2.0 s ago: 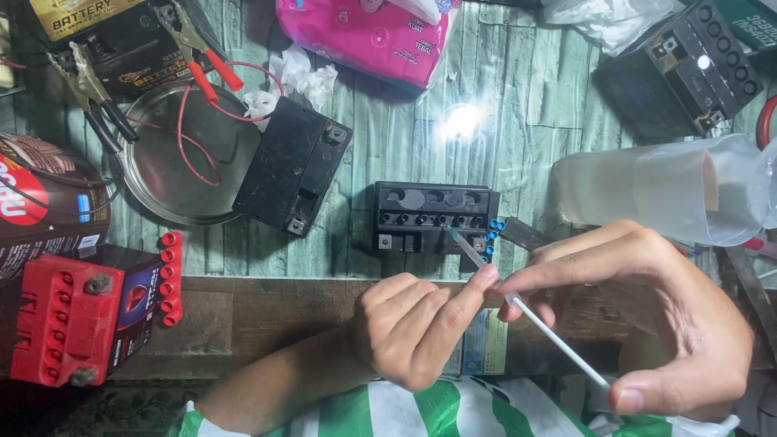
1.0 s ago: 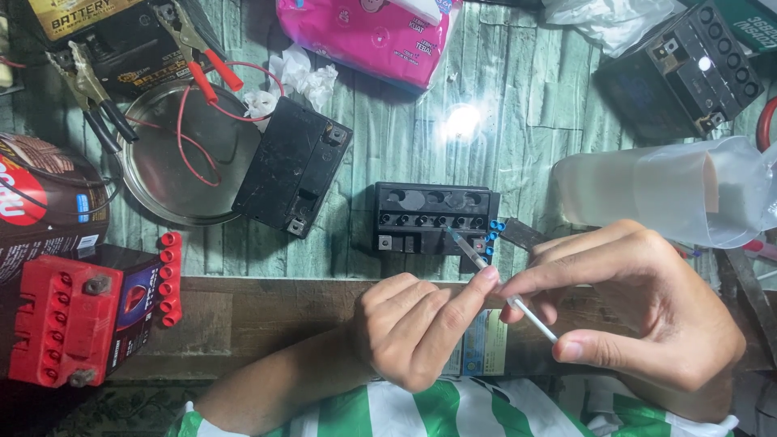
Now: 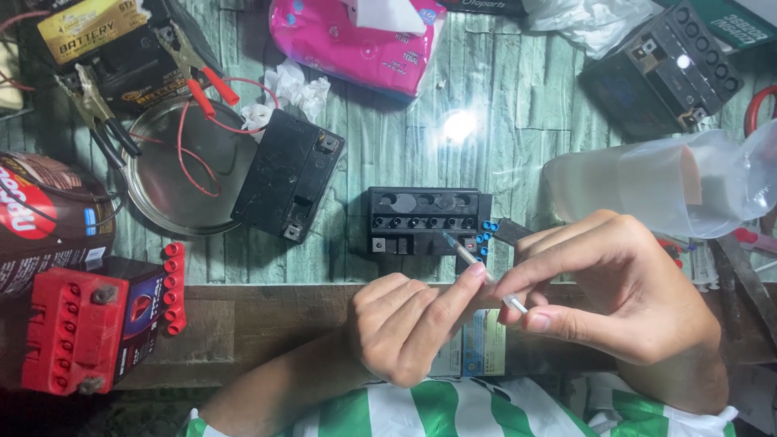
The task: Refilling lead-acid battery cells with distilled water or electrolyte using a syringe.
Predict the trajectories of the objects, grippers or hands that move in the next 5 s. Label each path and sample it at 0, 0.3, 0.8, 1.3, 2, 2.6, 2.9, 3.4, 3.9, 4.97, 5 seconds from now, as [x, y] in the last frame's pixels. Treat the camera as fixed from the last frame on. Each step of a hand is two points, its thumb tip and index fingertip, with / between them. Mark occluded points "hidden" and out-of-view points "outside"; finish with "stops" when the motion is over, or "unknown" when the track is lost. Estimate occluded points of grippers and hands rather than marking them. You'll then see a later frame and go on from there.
thin clear syringe with white plunger: [484, 273] [663, 337] outside hidden hidden hidden hidden hidden hidden outside outside
left hand: [492, 292]/[475, 266] [500, 310]/[492, 295] outside outside outside outside outside outside outside outside outside
right hand: [516, 319]/[489, 301] [750, 431]/[663, 363] outside outside [762, 288]/[742, 253] outside outside/[773, 262] [775, 287]/[759, 252] outside/[751, 260] [760, 283]/[732, 250] [760, 283]/[734, 252]

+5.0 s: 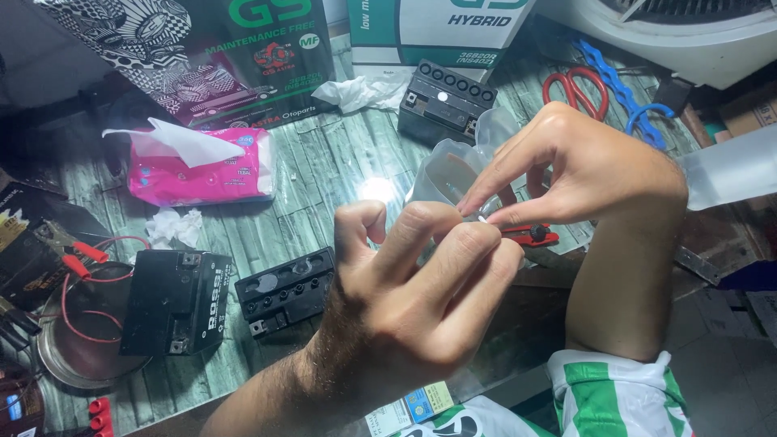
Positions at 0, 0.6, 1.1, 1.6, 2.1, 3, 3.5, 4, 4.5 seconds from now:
thin clear syringe with white plunger: [475, 211] [587, 180] [352, 362] [330, 356] [294, 350] [279, 336] [223, 317] [254, 306] [261, 307]
left hand: [497, 230]/[491, 259] [436, 329]/[439, 322] [305, 384]/[311, 367] [293, 353]/[289, 336] [300, 347]/[292, 327] [287, 333]/[281, 317] [303, 324]/[281, 339] [239, 332]/[232, 306] [274, 307]/[262, 295]
right hand: [482, 230]/[458, 214] [630, 220]/[621, 174] [375, 404]/[363, 382] [404, 430]/[351, 352] [268, 412]/[318, 364] [228, 417]/[290, 354] [224, 360]/[256, 311] [250, 326]/[264, 307] [252, 323]/[263, 310]

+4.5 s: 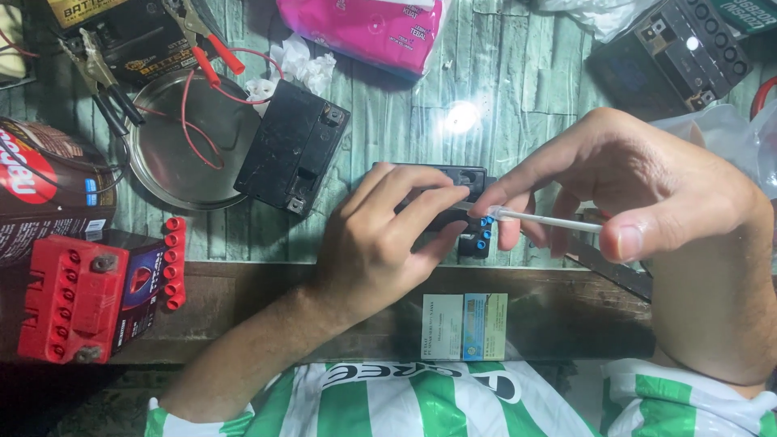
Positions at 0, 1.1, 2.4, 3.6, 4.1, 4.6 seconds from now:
thin clear syringe with white plunger: [486, 210] [481, 210] [485, 212] [679, 221] hidden hidden
left hand: [467, 211]/[462, 193] [470, 204]/[467, 192] [460, 198]/[466, 193] [404, 198]/[405, 169] [654, 225]/[660, 208] outside
right hand: [609, 247]/[478, 213] [579, 240]/[481, 211] [526, 239]/[499, 222] [701, 279]/[713, 298] unknown

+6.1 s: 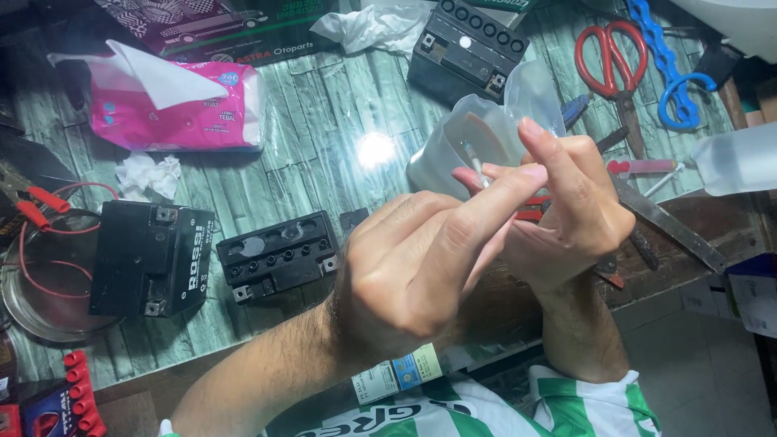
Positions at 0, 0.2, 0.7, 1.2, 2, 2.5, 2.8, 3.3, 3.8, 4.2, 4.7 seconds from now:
thin clear syringe with white plunger: [481, 174] [480, 176] [479, 178] [556, 203] [329, 366] [271, 349] [265, 335] [250, 312] [197, 274] [202, 265] [209, 270]
left hand: [504, 208]/[524, 175] [511, 227]/[536, 184] [539, 289]/[573, 243] [502, 346]/[532, 293] [286, 363]/[288, 345] [290, 324]/[277, 317] [284, 317]/[275, 307] [269, 295]/[263, 286] [273, 309]/[277, 298] [292, 303]/[294, 294] [287, 309]/[302, 296]
right hand: [458, 164]/[526, 131] [457, 167]/[518, 137] [467, 182]/[508, 130] [540, 191]/[651, 178] [352, 405]/[370, 365] outside/[303, 367] outside/[289, 358] [176, 408]/[265, 315] [191, 295]/[243, 270] [204, 280]/[245, 263] [225, 285]/[243, 272]

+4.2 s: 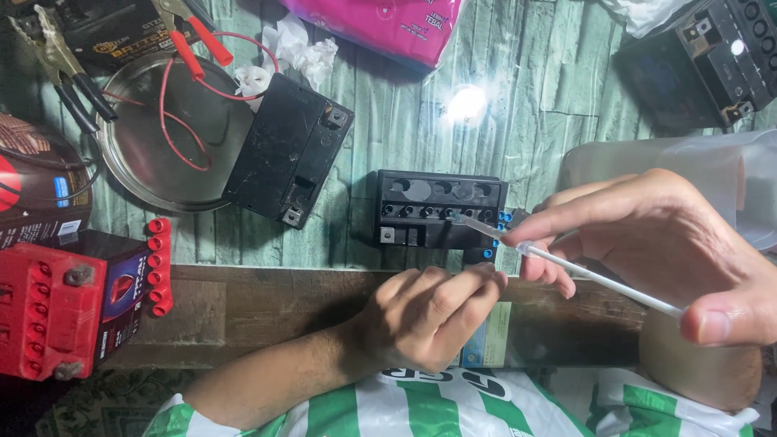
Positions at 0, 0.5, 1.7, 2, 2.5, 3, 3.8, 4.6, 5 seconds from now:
thin clear syringe with white plunger: [510, 240] [506, 246] [506, 250] [506, 249] [506, 245] outside hidden hidden hidden
left hand: [496, 288]/[493, 276] [491, 293]/[497, 280] [502, 287]/[500, 254] [503, 290]/[500, 255] [504, 295]/[501, 251] [566, 320]/[589, 302] outside outside outside
right hand: [688, 321]/[508, 240] [647, 315]/[509, 252] [573, 289]/[518, 265] [551, 282]/[517, 271] [528, 286]/[511, 250] outside unknown

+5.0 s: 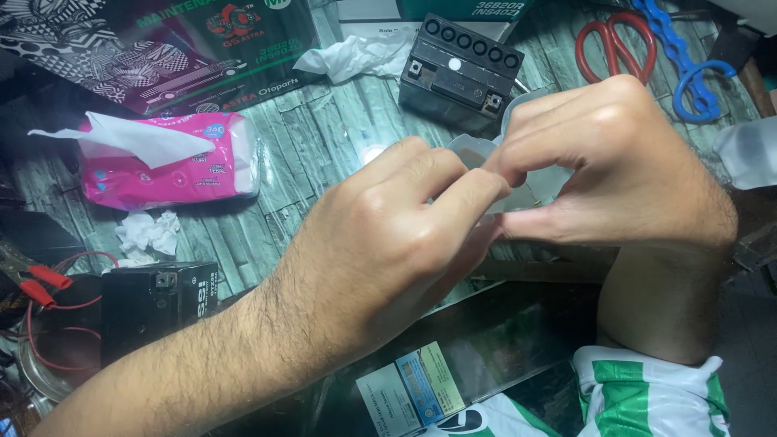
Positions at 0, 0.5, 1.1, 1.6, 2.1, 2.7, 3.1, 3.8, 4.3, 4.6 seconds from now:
thin clear syringe with white plunger: hidden hidden hidden hidden [475, 191] [472, 190] [492, 206] [434, 264] [290, 277] [286, 297]
left hand: [491, 210]/[483, 199] [472, 197]/[439, 218] [480, 201]/[457, 224] [482, 205]/[454, 242] [485, 215]/[474, 239] [502, 229]/[491, 225] [497, 284]/[509, 247] [366, 318]/[337, 304] [316, 310]/[299, 288] [311, 306]/[290, 292]
right hand: [469, 220]/[513, 199] [461, 199]/[479, 196] [467, 229]/[509, 205] [468, 215]/[498, 200] [471, 203]/[506, 190] [473, 217]/[506, 197] [500, 223]/[526, 193] [463, 249]/[481, 230] [298, 285]/[246, 196] [293, 287]/[279, 222]

